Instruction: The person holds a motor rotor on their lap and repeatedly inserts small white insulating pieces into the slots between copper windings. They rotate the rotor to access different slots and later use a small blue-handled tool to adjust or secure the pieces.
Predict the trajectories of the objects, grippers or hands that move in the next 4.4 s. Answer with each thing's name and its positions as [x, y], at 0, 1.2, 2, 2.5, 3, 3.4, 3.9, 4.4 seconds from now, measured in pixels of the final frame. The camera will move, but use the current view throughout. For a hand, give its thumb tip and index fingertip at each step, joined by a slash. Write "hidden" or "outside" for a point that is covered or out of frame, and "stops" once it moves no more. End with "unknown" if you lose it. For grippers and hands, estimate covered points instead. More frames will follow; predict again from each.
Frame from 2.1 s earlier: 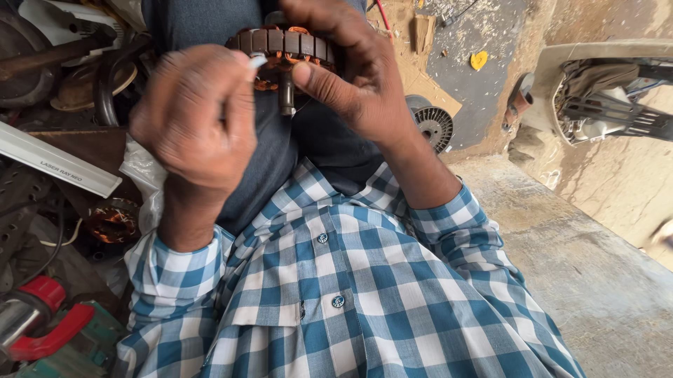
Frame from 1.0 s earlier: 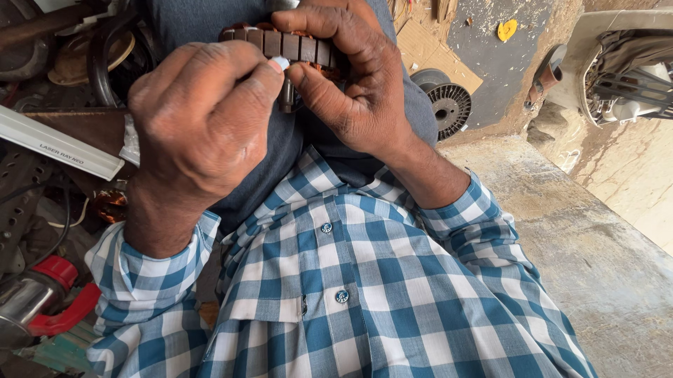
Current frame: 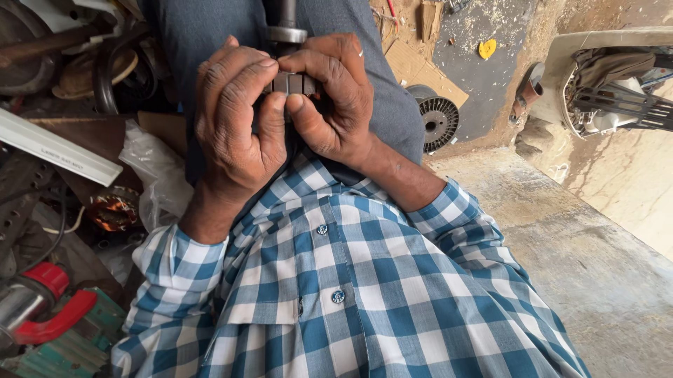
copper-wound motor rotor with shaft: [286, 84] [281, 28] [281, 46] [283, 53] stops
small white insulating piece: hidden hidden hidden hidden [303, 115] [300, 129] [296, 120] [273, 112]
left hand: [283, 93]/[271, 64] [252, 35]/[264, 35] unknown
right hand: [288, 103]/[287, 63] [304, 45]/[291, 5] [296, 66]/[291, 18] [361, 79]/[380, 34] [312, 125]/[312, 114] [314, 135]/[308, 123] [304, 126]/[304, 119] [287, 126]/[276, 112]

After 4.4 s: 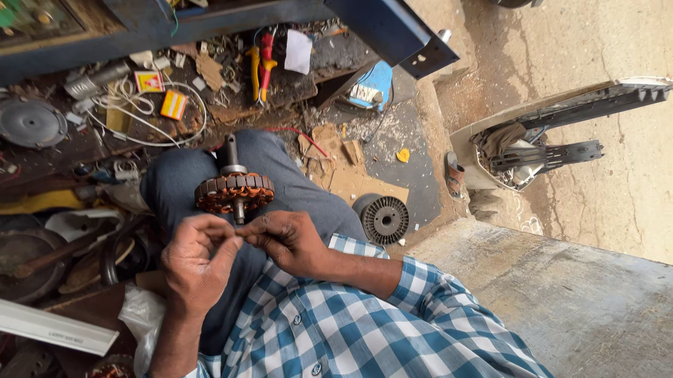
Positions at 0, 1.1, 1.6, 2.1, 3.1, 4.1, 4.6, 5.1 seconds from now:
small white insulating piece: [238, 232] [227, 197] [226, 191] [234, 196] hidden hidden hidden hidden
left hand: [237, 235]/[222, 218] [221, 203]/[222, 199] [226, 193]/[224, 190] [231, 193]/[213, 173] [214, 186]/[215, 182] [209, 186]/[209, 178] unknown
right hand: [249, 239]/[239, 230] [245, 199]/[235, 177] [240, 200]/[231, 177] [241, 204]/[237, 177] [238, 208]/[226, 159] [244, 190]/[235, 168] [295, 177]/[299, 147] [309, 176]/[304, 152]

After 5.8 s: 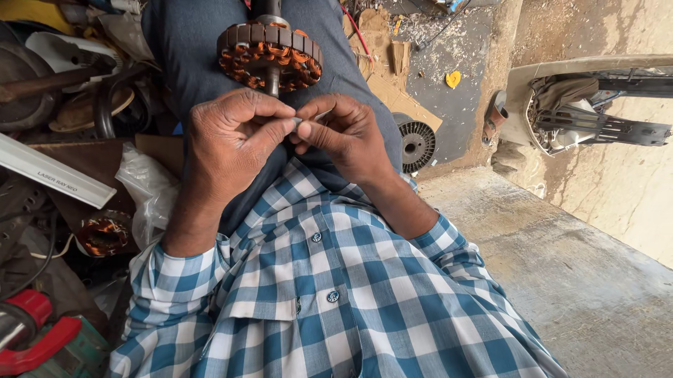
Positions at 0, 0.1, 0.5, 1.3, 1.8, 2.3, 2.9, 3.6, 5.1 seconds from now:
small white insulating piece: [297, 123] [296, 123] [292, 131] [269, 120] [230, 60] [258, 52] [262, 58] [264, 49] hidden
left hand: [289, 120]/[284, 113] [289, 118]/[285, 105] [284, 122]/[270, 106] [267, 113]/[244, 89] [225, 58]/[212, 50] [257, 54]/[251, 51] [257, 56]/[261, 52] [268, 55]/[265, 47] [245, 62]/[248, 51]
right hand: [305, 128]/[303, 118] [308, 128]/[304, 119] [300, 138]/[297, 130] [284, 129]/[274, 116] [327, 61]/[316, 27] [285, 67]/[275, 33] [283, 71]/[275, 35] [273, 70]/[270, 32] [259, 70]/[256, 18]

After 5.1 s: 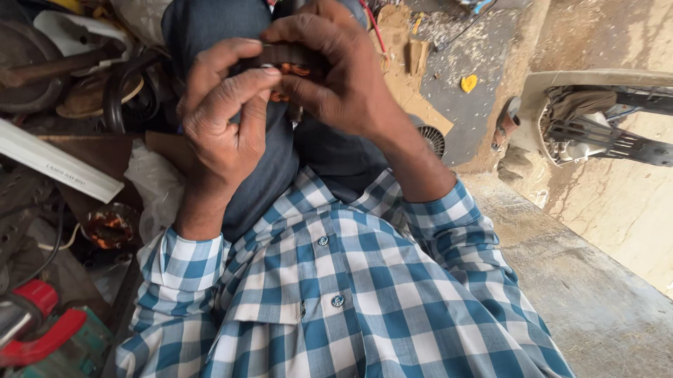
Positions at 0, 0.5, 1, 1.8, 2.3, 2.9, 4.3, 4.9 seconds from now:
left hand: [265, 79]/[270, 70] [271, 71]/[271, 68] [267, 69]/[272, 68] [281, 78]/[285, 80] [239, 109]/[231, 92] [298, 158]/[300, 149] [297, 155]/[285, 136] [296, 148]/[268, 124]
right hand: [280, 89]/[281, 39] [302, 93]/[315, 55] [309, 90]/[314, 74] [301, 88]/[296, 51] [376, 103]/[381, 50] [318, 177]/[309, 125] [313, 159]/[309, 152] [305, 156]/[302, 146]

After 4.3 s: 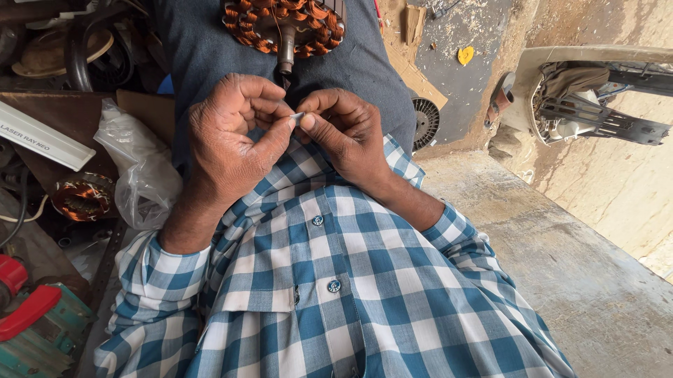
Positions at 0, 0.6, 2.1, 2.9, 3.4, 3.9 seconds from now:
copper-wound motor rotor with shaft: [283, 21] [283, 21] [283, 4] [292, 5] [286, 41] [280, 32]
small white insulating piece: [298, 117] [291, 108] [269, 13] hidden hidden [275, 37]
left hand: [289, 114]/[276, 91] [289, 106]/[257, 75] [245, 10]/[258, 10] [280, 15]/outside [280, 40]/[266, 15] [258, 42]/[255, 28]
right hand: [307, 120]/[302, 112] [298, 115]/[296, 104] [298, 27]/outside [293, 30]/outside [286, 56]/[289, 13] [273, 55]/[274, 0]

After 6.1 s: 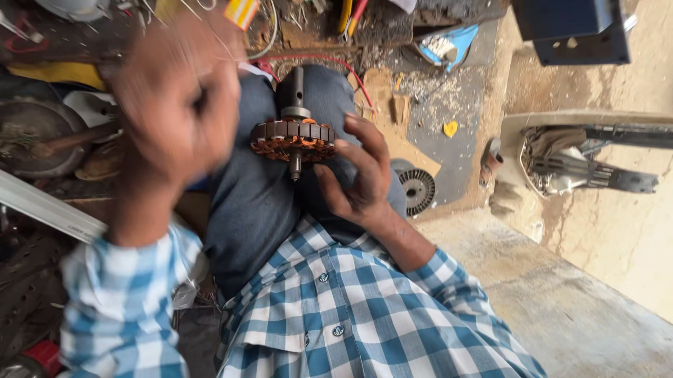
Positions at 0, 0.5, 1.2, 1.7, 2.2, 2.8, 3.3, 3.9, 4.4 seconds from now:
small white insulating piece: hidden hidden hidden [311, 192] [307, 208] [294, 193] [261, 152] [293, 145] [295, 139]
right hand: [321, 161]/[334, 140] [342, 162]/[365, 137] [333, 180]/[339, 162] [318, 200]/[315, 188] [315, 215]/[315, 208] [302, 209]/[297, 196] [325, 166]/[335, 137] [303, 154]/[300, 124] [296, 157]/[295, 124]

